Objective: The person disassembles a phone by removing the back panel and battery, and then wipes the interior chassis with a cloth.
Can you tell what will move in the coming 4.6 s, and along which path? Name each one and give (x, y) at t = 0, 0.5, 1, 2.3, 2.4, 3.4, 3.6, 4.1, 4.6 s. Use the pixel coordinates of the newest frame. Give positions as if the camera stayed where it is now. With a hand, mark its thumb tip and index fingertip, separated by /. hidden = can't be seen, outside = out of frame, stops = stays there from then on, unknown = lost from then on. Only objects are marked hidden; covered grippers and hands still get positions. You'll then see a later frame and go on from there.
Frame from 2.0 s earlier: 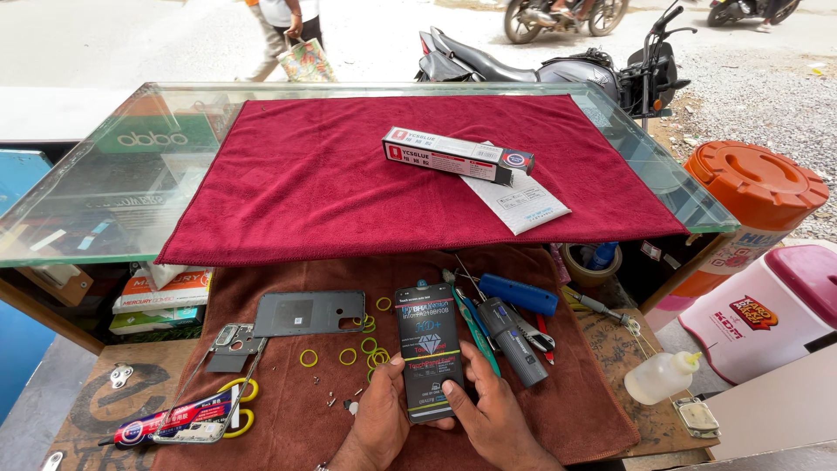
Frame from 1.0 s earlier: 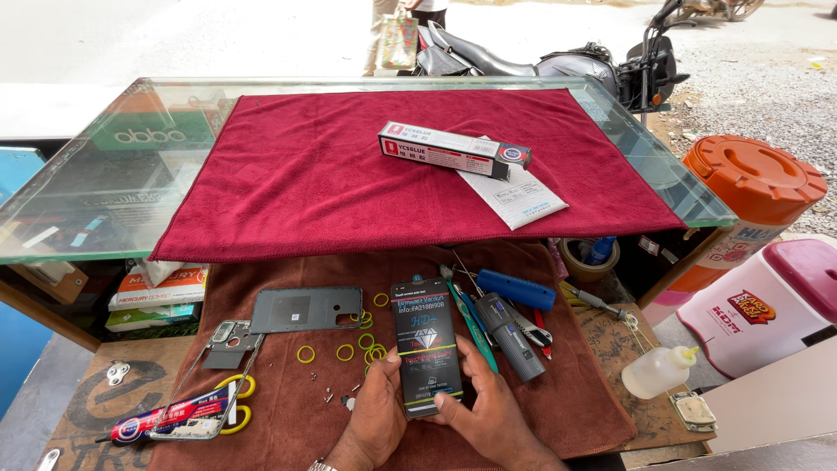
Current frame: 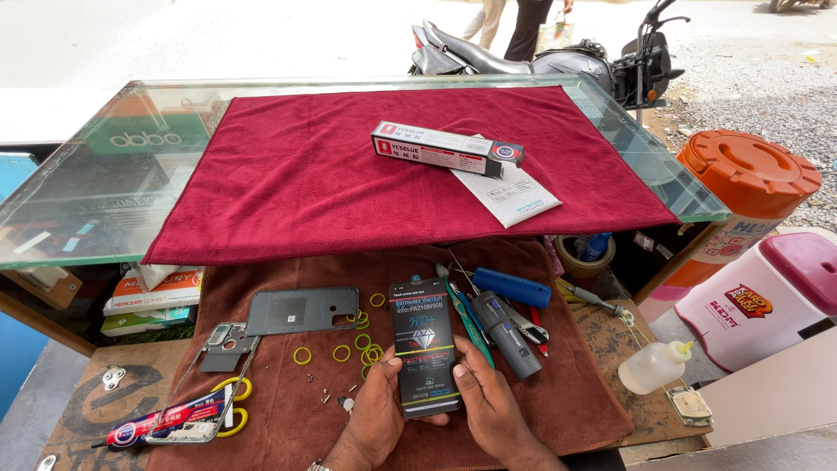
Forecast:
yellow rubber band: (430, 400) (423, 401) (429, 401) (437, 399) (437, 400) (422, 400) (434, 400) (436, 414) (414, 419)
left hand: (396, 352)/(432, 342) (396, 354)/(431, 344) (396, 349)/(435, 346) (427, 374)/(428, 350) (428, 374)/(429, 350) (410, 366)/(424, 335) (429, 376)/(417, 327) (458, 387)/(423, 310) (416, 369)/(437, 339)
right hand: (460, 365)/(447, 339) (432, 383)/(444, 336) (451, 368)/(446, 339) (424, 402)/(447, 339) (425, 402)/(446, 338) (435, 382)/(444, 336) (458, 364)/(446, 339) (475, 338)/(453, 317) (441, 346)/(431, 322)

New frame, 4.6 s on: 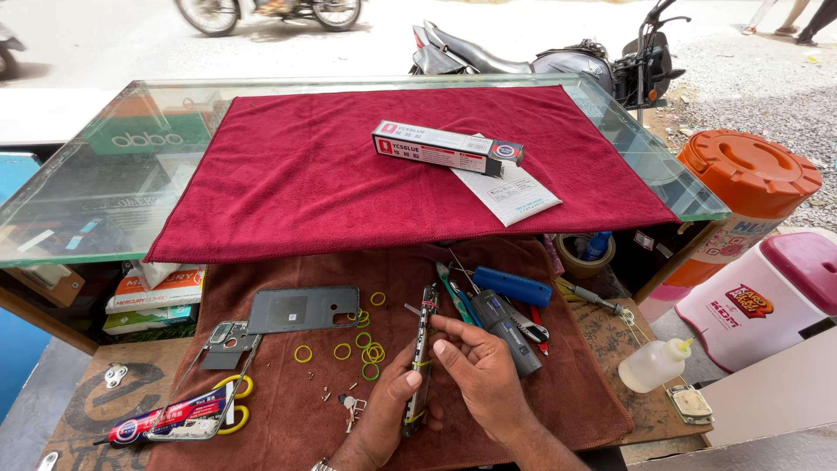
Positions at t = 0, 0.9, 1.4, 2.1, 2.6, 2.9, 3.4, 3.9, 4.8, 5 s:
phone chassis with circuit board: (421, 360) (433, 358) (435, 360) (404, 348) (409, 350) (410, 352) (404, 347) (397, 346) stops
yellow rubber band: (413, 417) (438, 420) (440, 421) (398, 398) (404, 403) (406, 403) (398, 402) (423, 385) (433, 403) (417, 416)
yellow rubber band: (421, 364) (433, 361) (435, 361) (405, 347) (412, 351) (412, 352) (407, 346) (398, 346) stops
left hand: (415, 368)/(436, 338) (452, 381)/(422, 325) (458, 383)/(425, 328) (384, 350)/(428, 364) (403, 354)/(425, 353) (401, 354)/(425, 353) (398, 353)/(417, 346) (386, 346)/(419, 364) (369, 343)/(413, 338) (368, 341)/(416, 338)
right hand: (440, 345)/(430, 321) (454, 339)/(442, 326) (458, 339)/(447, 326) (410, 403)/(408, 391) (420, 410)/(421, 404) (424, 413)/(422, 409) (433, 432)/(407, 423) (440, 405)/(456, 382) (442, 408)/(460, 407) (451, 366)/(454, 369)

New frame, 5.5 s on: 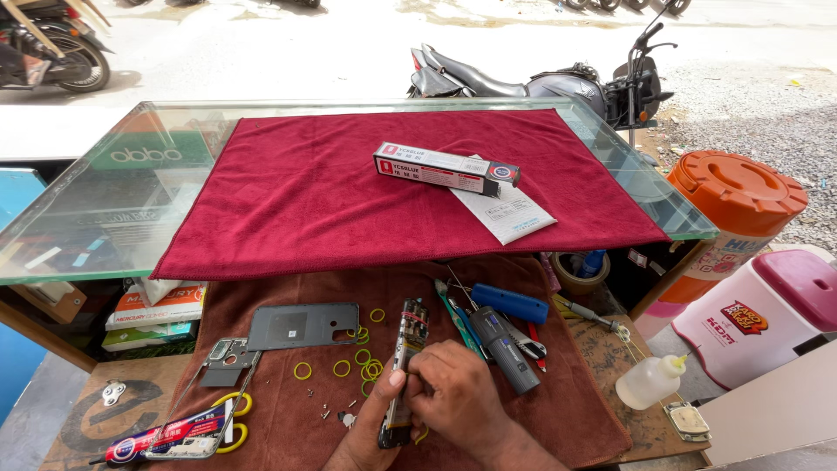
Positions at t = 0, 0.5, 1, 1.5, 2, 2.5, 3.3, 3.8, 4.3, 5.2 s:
phone chassis with circuit board: (404, 372) (392, 374) (390, 379) (384, 378) (398, 385) (385, 384) (378, 380) (393, 392) (400, 403) (402, 397)
white phone battery with yellow edges: (404, 381) (396, 378) (394, 389) (384, 388) (401, 400) (385, 393) (378, 388) (392, 404) (400, 413) (399, 410)
yellow rubber band: (405, 372) (380, 418) (381, 440) (416, 397) (406, 375) (437, 421) (406, 455) (417, 442) stops
red rubber band: (413, 323) (393, 321) (392, 327) (387, 322) (398, 330) (389, 328) (384, 325) (415, 336) (434, 349) (453, 354)
left hand: (394, 371)/(422, 368) (374, 370)/(410, 365) (382, 368)/(413, 371) (363, 354)/(415, 361) (385, 374)/(423, 379) (364, 362)/(416, 365) (359, 359)/(408, 362) (380, 365)/(428, 374) (404, 385)/(436, 374) (399, 380)/(431, 380)
right hand: (410, 380)/(413, 373) (409, 450)/(386, 423) outside (417, 429)/(441, 406) (397, 366)/(415, 387) (438, 393)/(424, 408) outside (435, 348)/(432, 336) (443, 361)/(446, 360) (466, 346)/(466, 352)

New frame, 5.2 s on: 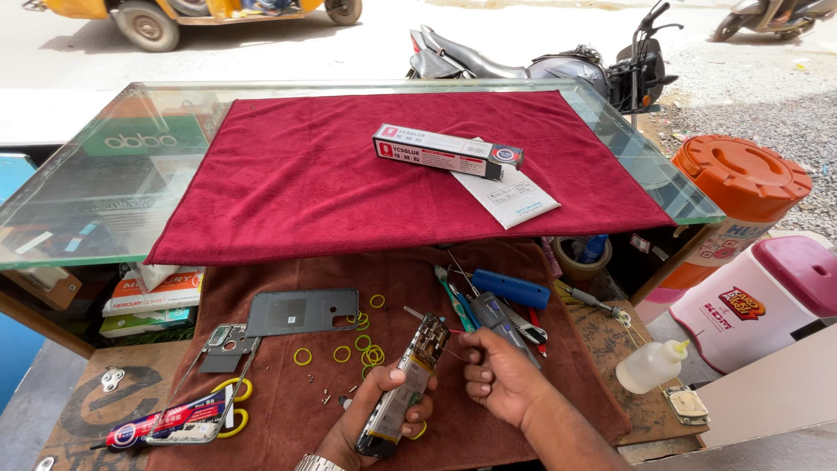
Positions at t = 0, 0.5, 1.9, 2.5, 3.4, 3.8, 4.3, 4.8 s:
phone chassis with circuit board: (403, 386) (396, 382) (356, 370) (205, 427) (362, 395) (410, 392) stops
white phone battery with yellow edges: (400, 399) (395, 395) (356, 378) (205, 436) (361, 412) (411, 405) (407, 403) (404, 403)
yellow rubber band: (416, 429) (416, 429) (427, 393) (403, 370) hidden hidden hidden hidden
red rubber band: (454, 343) (451, 341) hidden (408, 361) hidden hidden hidden hidden
left hand: (400, 369)/(431, 369) (382, 363)/(428, 363) (327, 349)/(381, 330) (154, 420)/(227, 373) (334, 381)/(389, 364) (399, 375)/(436, 385) (396, 374)/(429, 383) (394, 373)/(432, 379)
right hand: (467, 335)/(467, 341) (468, 339)/(465, 347) (438, 384)/(433, 394) (412, 376)/(410, 372) (433, 379)/(437, 370) (440, 361)/(440, 359) (429, 365)/(427, 364) (427, 367)/(428, 366)

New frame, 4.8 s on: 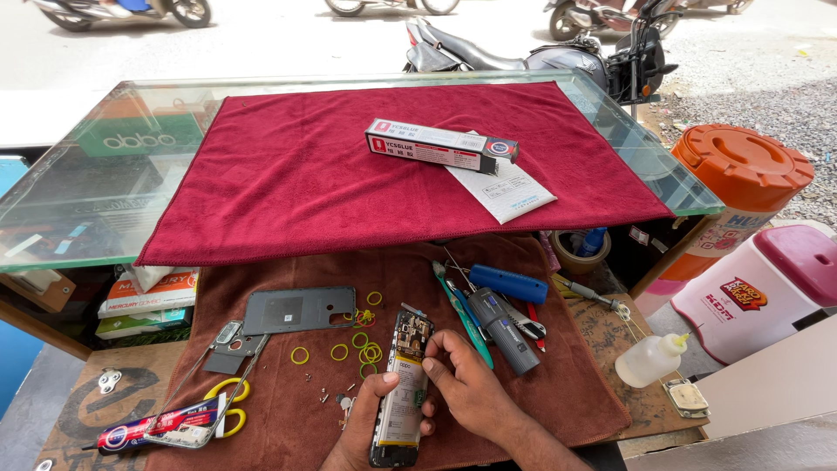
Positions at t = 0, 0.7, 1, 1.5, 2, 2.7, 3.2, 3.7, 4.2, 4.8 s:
white phone battery with yellow edges: (403, 399) (399, 399) (398, 402) (401, 406) (400, 406) (405, 402) (415, 404) (495, 377) (573, 339) (560, 369)
left hand: (393, 369)/(431, 374) (370, 362)/(424, 359) (368, 357)/(424, 355) (360, 350)/(421, 352) (361, 349)/(427, 363) (365, 348)/(429, 361) (367, 353)/(421, 365) (338, 353)/(404, 339) (345, 350)/(411, 339) (349, 352)/(411, 338)
right hand: (426, 362)/(427, 361) (435, 389)/(444, 392) (431, 392)/(440, 378) (423, 396)/(416, 337) (427, 392)/(421, 339) (421, 395)/(437, 398) (421, 388)/(437, 368) (504, 354)/(497, 341) (585, 319)/(601, 289) (556, 353)/(577, 322)

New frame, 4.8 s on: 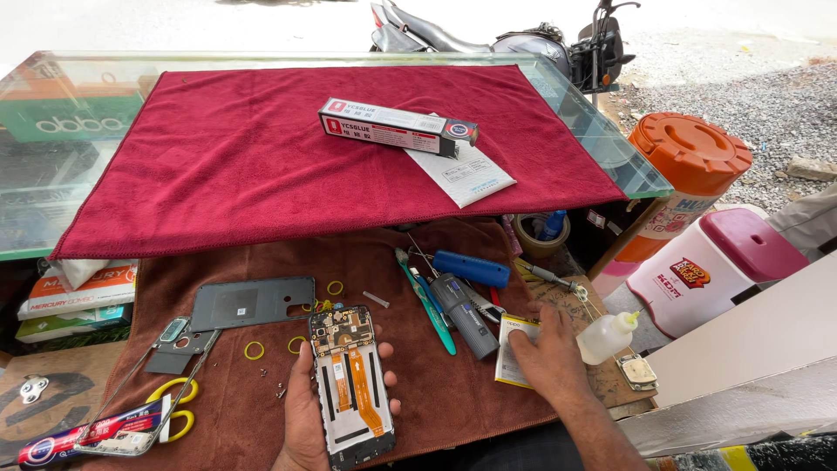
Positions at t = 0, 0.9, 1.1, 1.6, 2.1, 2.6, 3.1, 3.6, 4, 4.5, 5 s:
phone chassis with circuit board: (351, 386) (364, 395) (359, 391) (355, 391) (362, 390) (360, 391) (361, 391) (344, 376) (345, 370) (388, 314) (432, 355)
phone display panel: hidden hidden hidden hidden hidden hidden hidden hidden (320, 383) (347, 382) (358, 384)
white phone battery with yellow edges: (521, 351) (376, 288) (358, 278) (349, 285) stops
left hand: (303, 344)/(370, 327) (325, 352)/(396, 352) (318, 349)/(391, 350) (316, 346)/(381, 343) (324, 344)/(371, 351) (327, 346)/(377, 356) (324, 343)/(372, 352) (290, 343)/(357, 325) (290, 346)/(362, 320) (294, 345)/(367, 332) (339, 355)/(374, 332)
right hand: (517, 335)/(537, 305) (409, 276)/(396, 268) (395, 273)/(383, 264) (401, 311)/(399, 296) (356, 364)/(359, 358) (356, 365)/(360, 361) (365, 409)/(370, 400) (339, 453)/(380, 369) (337, 434)/(377, 360) (383, 383)/(424, 318) (433, 405)/(463, 346)

